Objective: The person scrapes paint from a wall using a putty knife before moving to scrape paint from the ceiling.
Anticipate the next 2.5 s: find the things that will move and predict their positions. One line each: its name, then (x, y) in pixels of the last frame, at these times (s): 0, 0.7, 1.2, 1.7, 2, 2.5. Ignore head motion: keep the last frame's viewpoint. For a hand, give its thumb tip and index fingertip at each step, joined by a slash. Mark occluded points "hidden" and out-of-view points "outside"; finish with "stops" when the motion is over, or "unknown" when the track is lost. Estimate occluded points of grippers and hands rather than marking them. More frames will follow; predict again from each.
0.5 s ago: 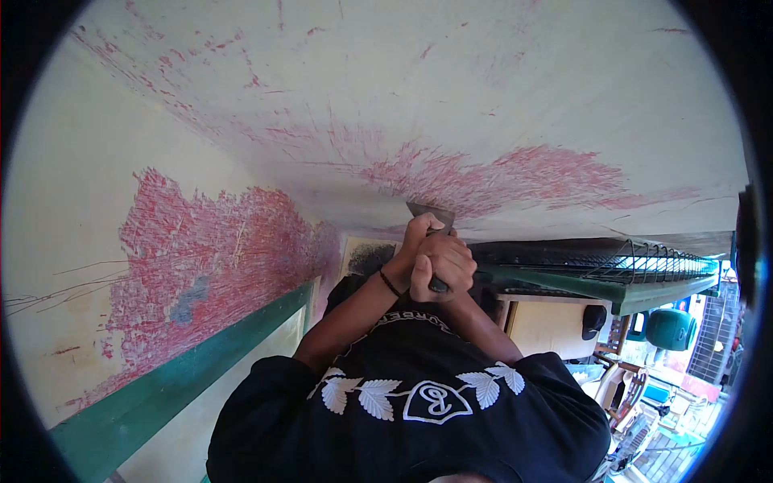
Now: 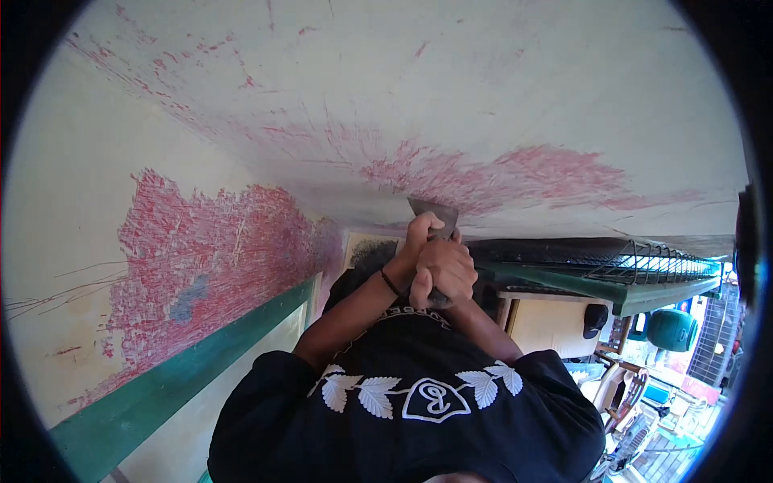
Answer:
left hand: (442, 217)/(451, 232) (441, 234)/(434, 240) (433, 226)/(437, 236) stops
right hand: (425, 268)/(428, 274) (420, 264)/(424, 274) (415, 265)/(417, 271) (415, 264)/(421, 273) (416, 266)/(420, 276) (407, 270)/(411, 280)

